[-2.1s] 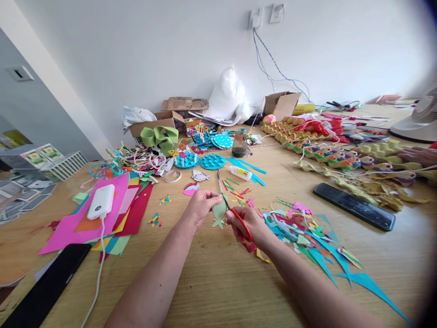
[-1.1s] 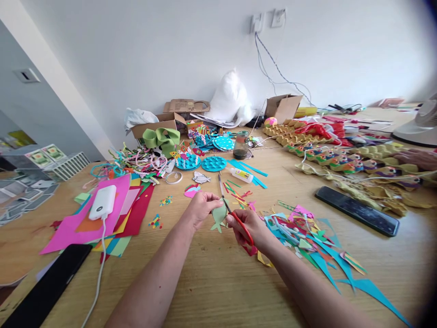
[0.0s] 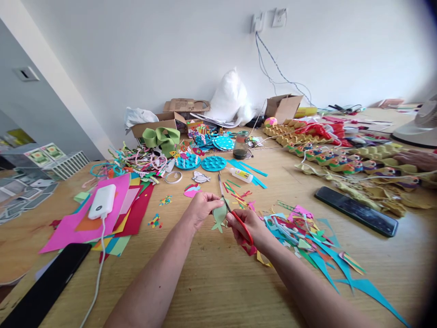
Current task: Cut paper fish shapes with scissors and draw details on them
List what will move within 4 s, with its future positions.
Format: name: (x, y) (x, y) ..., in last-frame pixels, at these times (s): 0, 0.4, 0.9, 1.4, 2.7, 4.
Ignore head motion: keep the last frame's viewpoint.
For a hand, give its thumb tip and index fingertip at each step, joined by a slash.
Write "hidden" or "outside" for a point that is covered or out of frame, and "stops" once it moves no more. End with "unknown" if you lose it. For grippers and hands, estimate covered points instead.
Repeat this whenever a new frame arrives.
right hand: (221, 217)/(231, 227) (221, 217)/(232, 227) (221, 218)/(232, 227) (221, 218)/(231, 227) (221, 217)/(231, 227) (227, 209)/(233, 221)

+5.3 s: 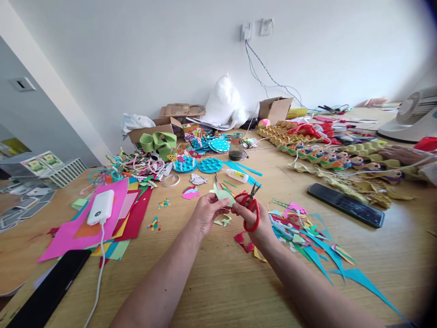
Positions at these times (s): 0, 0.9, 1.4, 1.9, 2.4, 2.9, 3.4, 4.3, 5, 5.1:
red-handled scissors: (249, 204) (236, 211) (234, 215) (234, 214) (233, 213) (233, 213) (233, 213) (232, 221) (228, 226) (228, 227)
light green paper fish: (224, 196) (211, 189) (212, 190) (213, 191) (213, 191) (213, 192) (213, 192) (209, 189) (212, 197) (212, 198)
left hand: (232, 200)/(230, 199) (224, 194)/(221, 195) (225, 195)/(221, 195) (225, 196)/(223, 195) (225, 196)/(223, 196) (225, 196)/(223, 196) (226, 196)/(223, 196) (213, 195)/(214, 193) (214, 205)/(214, 203) (214, 205)/(213, 203)
right hand: (233, 204)/(236, 203) (226, 206)/(227, 219) (220, 211)/(226, 224) (221, 209)/(227, 223) (220, 211)/(228, 223) (220, 211)/(229, 223) (220, 213)/(230, 223) (216, 219)/(226, 230) (213, 230)/(227, 237) (213, 230)/(227, 237)

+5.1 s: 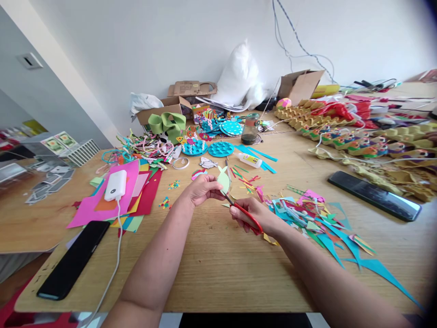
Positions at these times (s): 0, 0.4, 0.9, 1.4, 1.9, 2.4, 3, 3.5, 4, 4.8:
red-handled scissors: (240, 210) (240, 209) (240, 211) (240, 211) (240, 211) (243, 209) (251, 199) (227, 252) (232, 250) (232, 250)
light green paper fish: (223, 180) (224, 181) (224, 182) (224, 182) (224, 183) (218, 175) (206, 166) (210, 172) (209, 172) (215, 178)
left hand: (226, 188)/(224, 186) (226, 190)/(225, 188) (226, 191)/(225, 188) (226, 191)/(225, 189) (226, 191)/(225, 188) (221, 181)/(220, 180) (212, 172)/(209, 172) (216, 175)/(211, 177) (217, 175)/(212, 178) (220, 181)/(216, 184)
right hand: (224, 212)/(238, 219) (224, 213)/(239, 220) (223, 215)/(239, 220) (224, 215)/(240, 220) (224, 216)/(239, 220) (228, 207)/(242, 212) (250, 201)/(256, 198) (233, 255)/(235, 258) (237, 227)/(234, 207) (273, 195)/(276, 202)

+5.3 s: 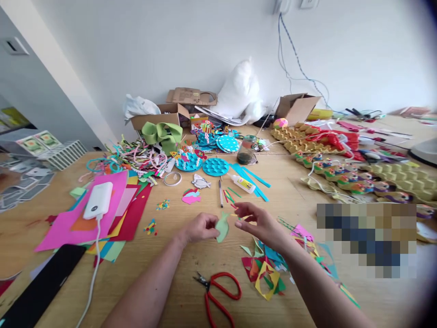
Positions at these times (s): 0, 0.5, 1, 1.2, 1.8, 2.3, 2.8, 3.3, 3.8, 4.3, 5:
red-handled scissors: (218, 293) (218, 293) (218, 293) (218, 293) (218, 293) (218, 293) (216, 295) (216, 296) (215, 288) (268, 212) (272, 211)
light green paper fish: (222, 228) (210, 212) (205, 208) (203, 212) (199, 216) stops
left hand: (222, 236)/(221, 234) (206, 211)/(203, 213) (201, 207)/(199, 209) (198, 210)/(197, 212) (185, 210)/(186, 209) (190, 215)/(198, 217) stops
right hand: (236, 223)/(236, 214) (219, 213)/(225, 219) (211, 206)/(216, 215) (210, 210)/(214, 219) (206, 218)/(205, 219) (213, 202)/(211, 203) (227, 310)/(228, 281) (217, 309)/(228, 287) (224, 295)/(227, 290) (271, 214)/(276, 217) (219, 191)/(223, 192)

